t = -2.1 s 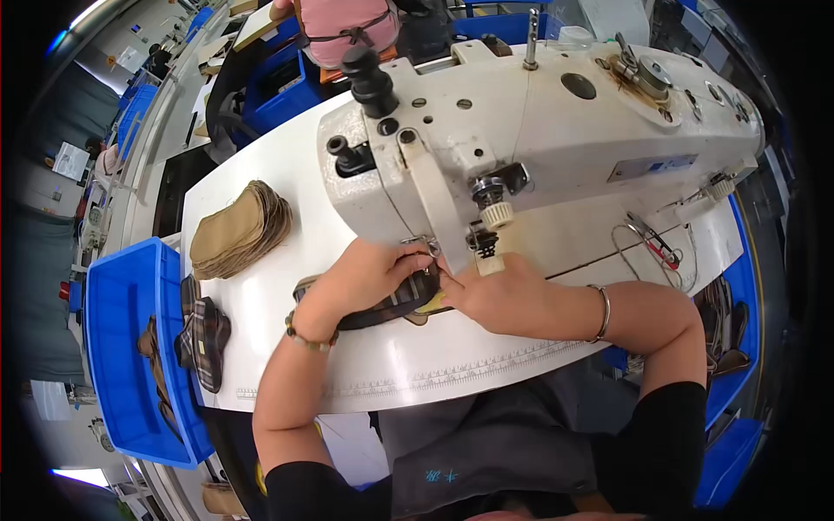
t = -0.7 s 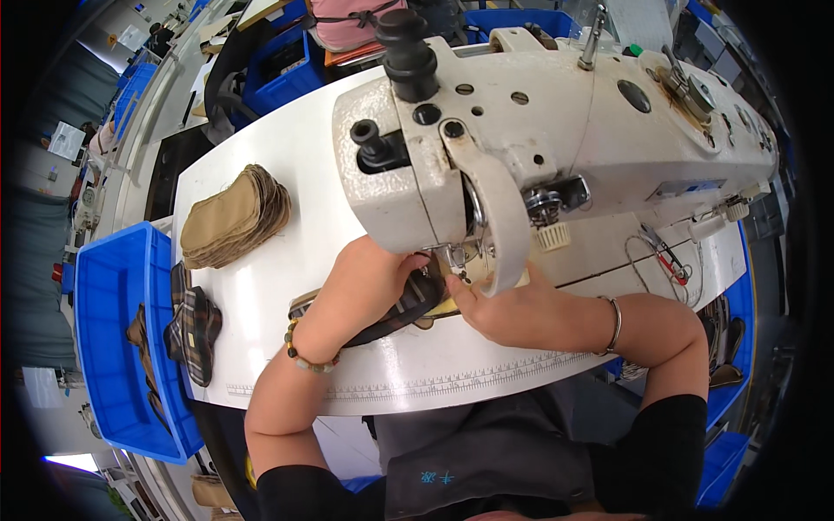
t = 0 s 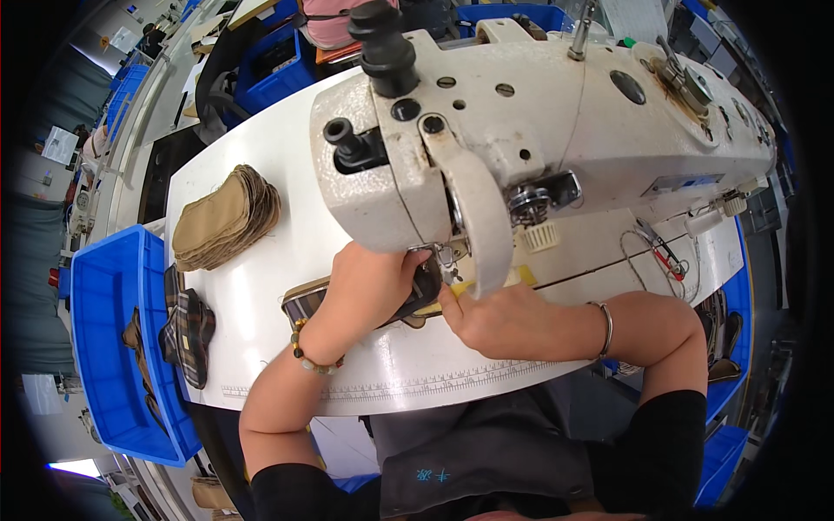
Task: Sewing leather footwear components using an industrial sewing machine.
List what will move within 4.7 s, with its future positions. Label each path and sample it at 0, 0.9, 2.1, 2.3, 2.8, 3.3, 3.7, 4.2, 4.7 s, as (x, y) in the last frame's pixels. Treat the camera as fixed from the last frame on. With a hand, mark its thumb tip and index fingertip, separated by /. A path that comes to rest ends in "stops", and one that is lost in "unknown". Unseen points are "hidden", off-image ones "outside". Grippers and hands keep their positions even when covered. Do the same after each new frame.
dark plaid footwear piece with tan lining: (365, 300) (363, 300) (367, 269) (367, 268) (369, 265) (364, 263) stops
left hand: (418, 259)/(414, 245) (417, 261)/(412, 246) (427, 221)/(431, 190) (427, 217)/(432, 186) (420, 223)/(429, 201) (424, 270)/(433, 243) (430, 258)/(426, 242) (429, 245)/(427, 229) (428, 252)/(425, 230)
right hand: (467, 316)/(446, 289) (466, 306)/(449, 284) (462, 282)/(441, 262) (465, 284)/(442, 264) (474, 272)/(450, 255) (452, 261)/(455, 254) (452, 254)/(459, 249) (453, 262)/(457, 261) (456, 260)/(456, 262)

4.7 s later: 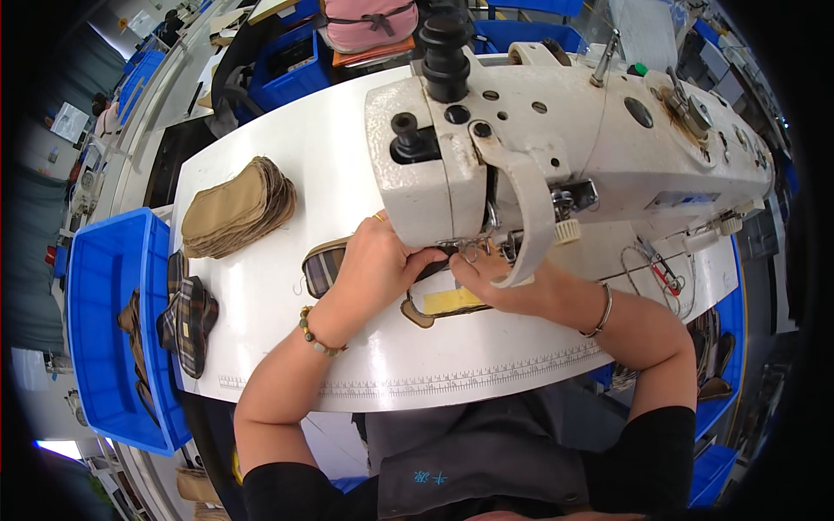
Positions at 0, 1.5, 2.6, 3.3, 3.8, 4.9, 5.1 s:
dark plaid footwear piece with tan lining: (375, 262) (387, 303) (416, 330) (415, 330) (425, 329) (434, 312) (433, 306)
left hand: (440, 255)/(439, 233) (412, 247)/(420, 218) (436, 255)/(417, 240) (431, 253)/(410, 240) (429, 258)/(407, 245) (424, 377)/(444, 306) (429, 361)/(454, 314)
right hand: (465, 265)/(466, 267) (477, 299)/(455, 276) (462, 312)/(460, 297) (458, 350)/(468, 341) (466, 349)/(463, 320) (470, 374)/(478, 360) (468, 385)/(471, 362)

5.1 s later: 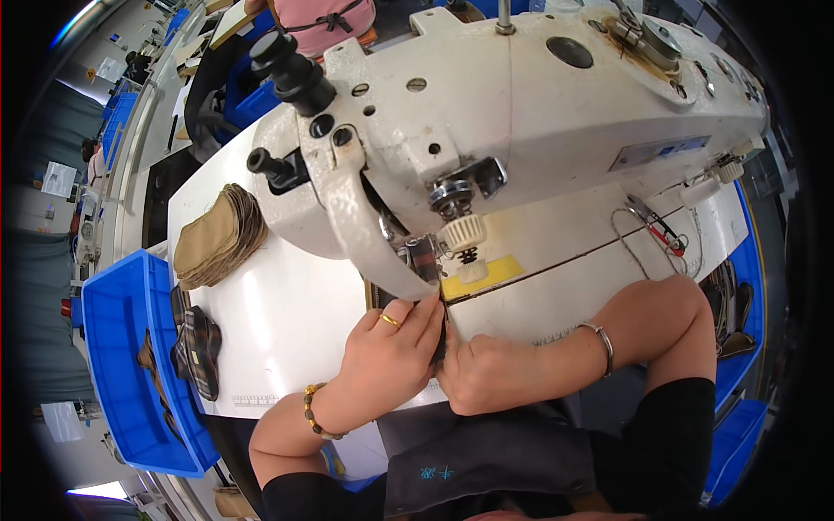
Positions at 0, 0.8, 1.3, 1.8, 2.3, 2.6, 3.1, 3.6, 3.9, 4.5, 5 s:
dark plaid footwear piece with tan lining: (417, 302) (411, 283) (413, 268) (417, 265) (409, 257) (409, 258) (412, 260) (415, 259) (414, 258) (400, 257) (403, 263)
left hand: (422, 357)/(438, 308) (427, 322)/(437, 284) (415, 318)/(425, 280) (424, 312)/(439, 285) (415, 278)/(423, 255) (387, 275)/(401, 250) (394, 261)/(400, 243) (404, 271)/(413, 250) (399, 270)/(402, 253) (373, 276)/(362, 248) (404, 277)/(402, 249)
right hand: (465, 377)/(464, 354) (459, 357)/(460, 339) (456, 322)/(460, 307) (462, 346)/(457, 326) (448, 316)/(459, 310) (449, 283)/(449, 273) (434, 251)/(433, 245) (431, 253)/(439, 249) (434, 253)/(435, 248) (433, 256)/(440, 254) (435, 263)/(438, 257)

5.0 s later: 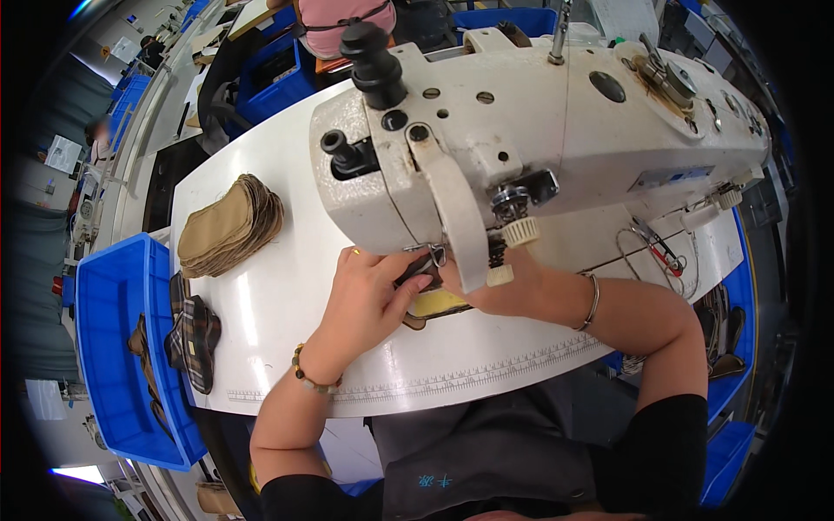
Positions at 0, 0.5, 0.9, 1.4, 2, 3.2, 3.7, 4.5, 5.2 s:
left hand: (418, 281)/(419, 253) (423, 282)/(426, 264) (424, 284)/(432, 264) (425, 261)/(423, 241) (430, 249)/(428, 213) (412, 260)/(405, 257) (418, 266)/(418, 247) (425, 270)/(423, 240) (425, 268)/(425, 240)
right hand: (447, 270)/(450, 264) (469, 308)/(474, 302) (470, 315)/(479, 313) (472, 286)/(446, 264) (450, 265)/(458, 256) (449, 267)/(448, 254) (472, 311)/(452, 285) (464, 274)/(451, 260) (470, 290)/(448, 261)

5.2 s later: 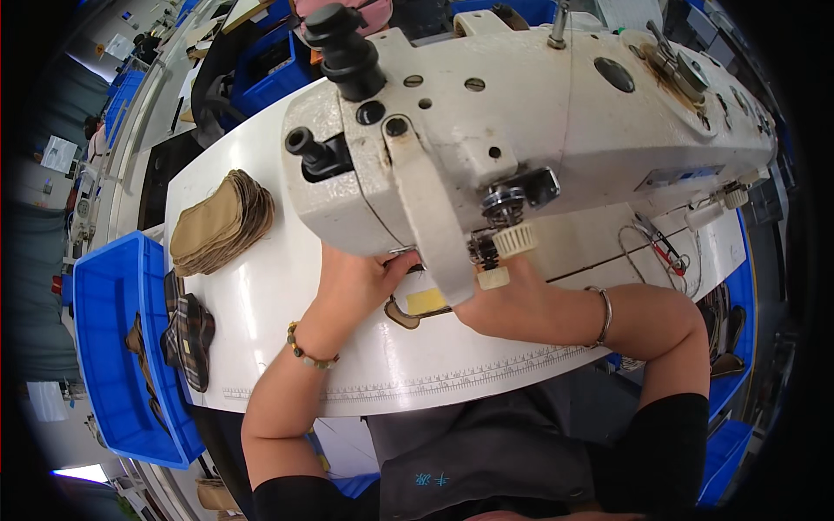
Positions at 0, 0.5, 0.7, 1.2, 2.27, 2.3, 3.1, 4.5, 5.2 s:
dark plaid footwear piece with tan lining: (409, 263) (413, 255) (414, 252) (404, 256) (349, 265) (348, 265) (336, 265) (381, 276) (357, 274)
left hand: (418, 264)/(417, 236) (402, 246)/(399, 229) (392, 244)/(394, 227) (400, 241)/(390, 221) (405, 283)/(417, 260) (403, 281)/(417, 259) (401, 284)/(420, 266) (376, 260)/(386, 251) (409, 265)/(415, 250)
right hand: (464, 286)/(441, 257) (449, 282)/(431, 262) (472, 268)/(444, 264) (481, 271)/(453, 269) (457, 304)/(447, 287) (457, 304)/(445, 284) (454, 306)/(442, 282) (439, 277)/(446, 272) (453, 267)/(444, 267)

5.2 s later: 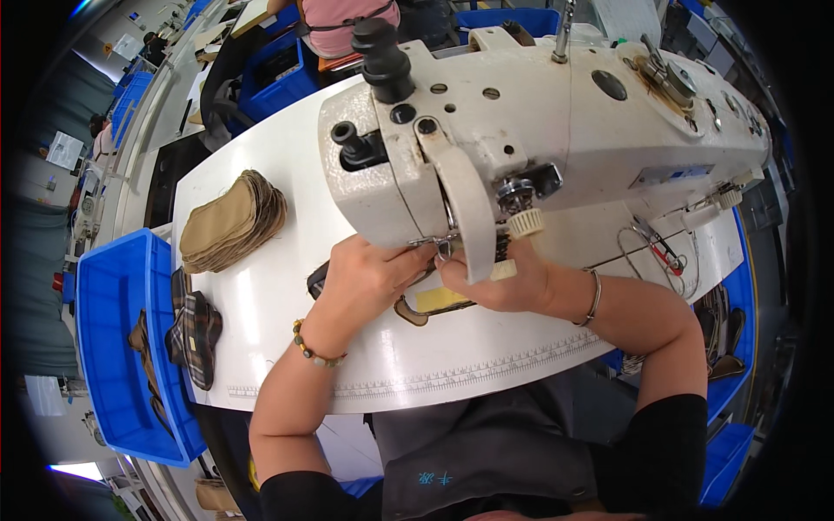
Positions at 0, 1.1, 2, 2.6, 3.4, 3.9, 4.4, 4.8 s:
dark plaid footwear piece with tan lining: (367, 274) (362, 285) (394, 309) (402, 324) (418, 328) (427, 327) (425, 322) (432, 314)
left hand: (417, 266)/(423, 251) (413, 270)/(431, 257) (416, 265)/(418, 261) (412, 266)/(410, 267) (420, 265)/(416, 263) (419, 270)/(413, 267) (406, 288)/(404, 268) (431, 310)/(452, 284)
right hand: (459, 267)/(451, 267) (458, 306)/(446, 286) (457, 304)/(447, 285) (460, 295)/(457, 288) (460, 314)/(463, 309) (462, 310)/(463, 302) (472, 332)/(460, 306) (479, 355)/(479, 337)

